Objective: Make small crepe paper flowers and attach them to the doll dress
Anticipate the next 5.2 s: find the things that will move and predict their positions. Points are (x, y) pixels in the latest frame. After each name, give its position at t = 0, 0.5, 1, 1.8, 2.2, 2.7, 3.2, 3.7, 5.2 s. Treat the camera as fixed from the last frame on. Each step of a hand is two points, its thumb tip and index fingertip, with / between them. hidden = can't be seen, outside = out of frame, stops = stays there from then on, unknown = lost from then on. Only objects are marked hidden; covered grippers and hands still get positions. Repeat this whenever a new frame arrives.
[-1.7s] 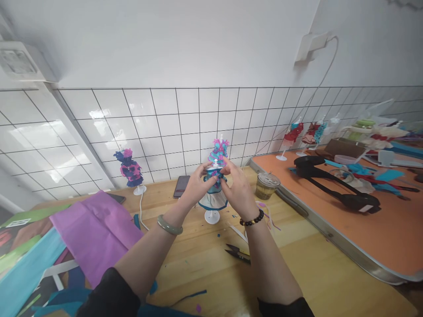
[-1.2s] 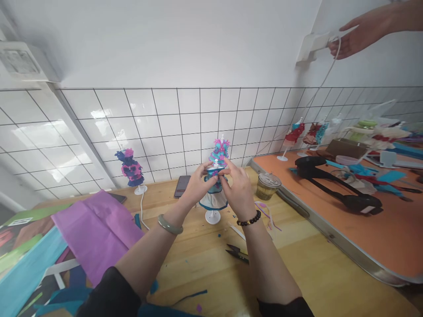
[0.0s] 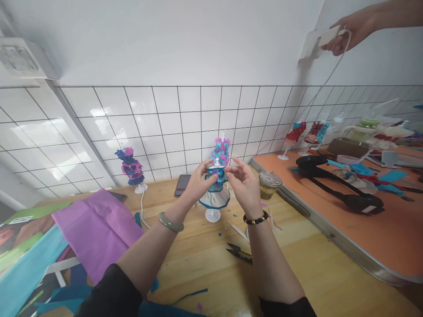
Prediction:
left hand: (218, 176)/(215, 160) (218, 176)/(216, 161) (215, 172)/(216, 163) (217, 174)/(214, 160) (218, 175)/(214, 160) (215, 173)/(213, 159) (214, 173)/(212, 160) (212, 171)/(206, 158) unknown
right hand: (229, 173)/(233, 158) (227, 174)/(231, 158) (228, 173)/(231, 156) (228, 173)/(230, 158) (224, 173)/(230, 160) (225, 173)/(230, 160) (225, 172)/(228, 160) (225, 172)/(228, 161) (224, 174)/(218, 172)

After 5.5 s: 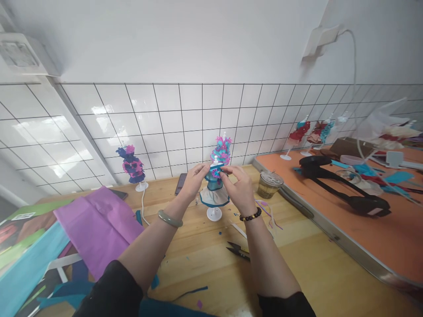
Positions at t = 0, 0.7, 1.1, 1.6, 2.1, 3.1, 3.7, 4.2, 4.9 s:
small blue and purple paper flower: (217, 173) (227, 166) (228, 165) (185, 193) (181, 200) (180, 201) (186, 205) (183, 202) (184, 206)
right hand: (224, 174)/(219, 170) (234, 169)/(231, 165) (234, 169)/(231, 165) (198, 198)/(188, 193) (189, 202)/(184, 182) (192, 207)/(184, 206) (191, 210)/(179, 202) (191, 206)/(184, 197) (189, 209)/(181, 203)

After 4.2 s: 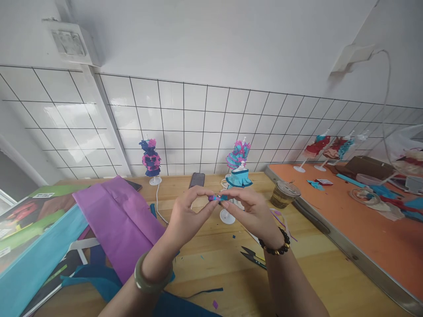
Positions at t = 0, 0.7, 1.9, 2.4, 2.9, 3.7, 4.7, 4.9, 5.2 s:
small blue and purple paper flower: (217, 198) (217, 203) (216, 193) (217, 192) (212, 190) (204, 187) (194, 182) (191, 186) (209, 208)
left hand: (216, 203)/(215, 196) (212, 195)/(213, 187) (206, 202)/(216, 187) (210, 203)/(215, 183) (211, 197)/(200, 172) (202, 191)/(200, 173) (192, 187)/(184, 167) (189, 191)/(182, 170) (206, 213)/(200, 191)
right hand: (225, 204)/(218, 194) (223, 206)/(216, 199) (221, 200)/(220, 181) (218, 197)/(221, 177) (218, 198)/(219, 178) (217, 208)/(209, 192) (254, 218)/(250, 207) (265, 244)/(260, 231) (258, 240)/(256, 236)

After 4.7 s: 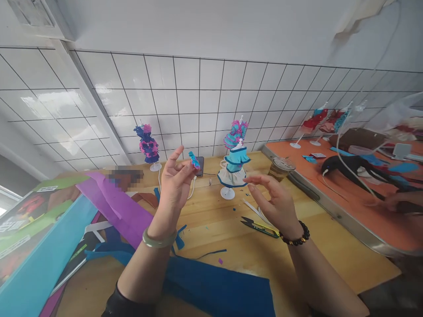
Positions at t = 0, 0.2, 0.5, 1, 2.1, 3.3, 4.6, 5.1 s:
small blue and purple paper flower: (194, 161) (192, 164) (210, 183) (219, 194) (234, 214) (232, 216) stops
thin roll of white tape: hidden hidden hidden (272, 211) (262, 215) stops
left hand: (192, 165)/(183, 147) (190, 169)/(181, 150) (207, 187)/(200, 169) (217, 192)/(217, 182) (232, 217)/(232, 209) (230, 220)/(233, 215) (230, 223)/(236, 219) (230, 222)/(236, 219)
right hand: (252, 189)/(248, 180) (261, 211)/(257, 201) (256, 209)/(253, 207) (246, 208)/(243, 208) (241, 219)/(236, 220) stops

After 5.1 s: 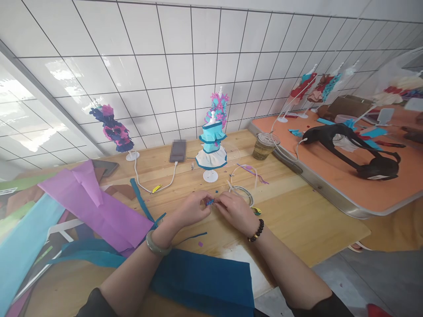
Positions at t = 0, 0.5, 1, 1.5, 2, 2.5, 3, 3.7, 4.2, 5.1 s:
small blue and purple paper flower: (210, 202) (209, 202) (208, 202) (208, 202) (207, 201) (206, 198) (207, 198) (206, 197) (204, 194) (204, 193)
thin roll of white tape: (241, 196) (239, 199) (238, 203) (238, 202) (237, 204) (229, 206) (228, 212) (232, 210) (231, 208) (227, 219)
left hand: (209, 206)/(215, 202) (207, 206)/(215, 202) (206, 206)/(214, 197) (205, 207)/(215, 197) (206, 205)/(212, 190) (205, 202)/(210, 188) (205, 202)/(210, 187) (205, 200)/(208, 184) (204, 197)/(206, 182) (205, 197)/(203, 180)
right hand: (217, 204)/(215, 206) (217, 203)/(215, 200) (215, 206)/(212, 189) (213, 206)/(212, 190) (216, 206)/(214, 189) (218, 198)/(217, 186) (220, 195)/(220, 187) (208, 201)/(212, 212) (220, 205)/(225, 218) (259, 222)/(251, 208)

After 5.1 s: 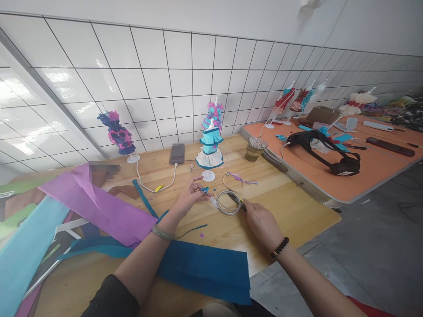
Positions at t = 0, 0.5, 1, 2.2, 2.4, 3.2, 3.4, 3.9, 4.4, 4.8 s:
small blue and purple paper flower: (205, 189) (204, 189) (206, 192) (209, 198) (210, 199) (206, 193) (205, 192) (206, 193) stops
black and yellow thread snips: (243, 205) (269, 211) (221, 194) (221, 197) (222, 197) (256, 189) (260, 199) (265, 203) stops
left hand: (206, 192)/(203, 178) (206, 191)/(203, 177) (207, 195)/(206, 179) (211, 202)/(213, 185) (210, 202)/(213, 185) (206, 196)/(208, 181) (205, 196)/(207, 181) (206, 196)/(208, 181) stops
right hand: (253, 213)/(245, 202) (276, 217)/(268, 213) (223, 195)/(232, 197) (221, 196)/(231, 198) (221, 196)/(232, 199) (255, 193)/(257, 193) (262, 201)/(266, 200) (209, 196)/(213, 193) (211, 200)/(211, 193) (212, 195)/(209, 195)

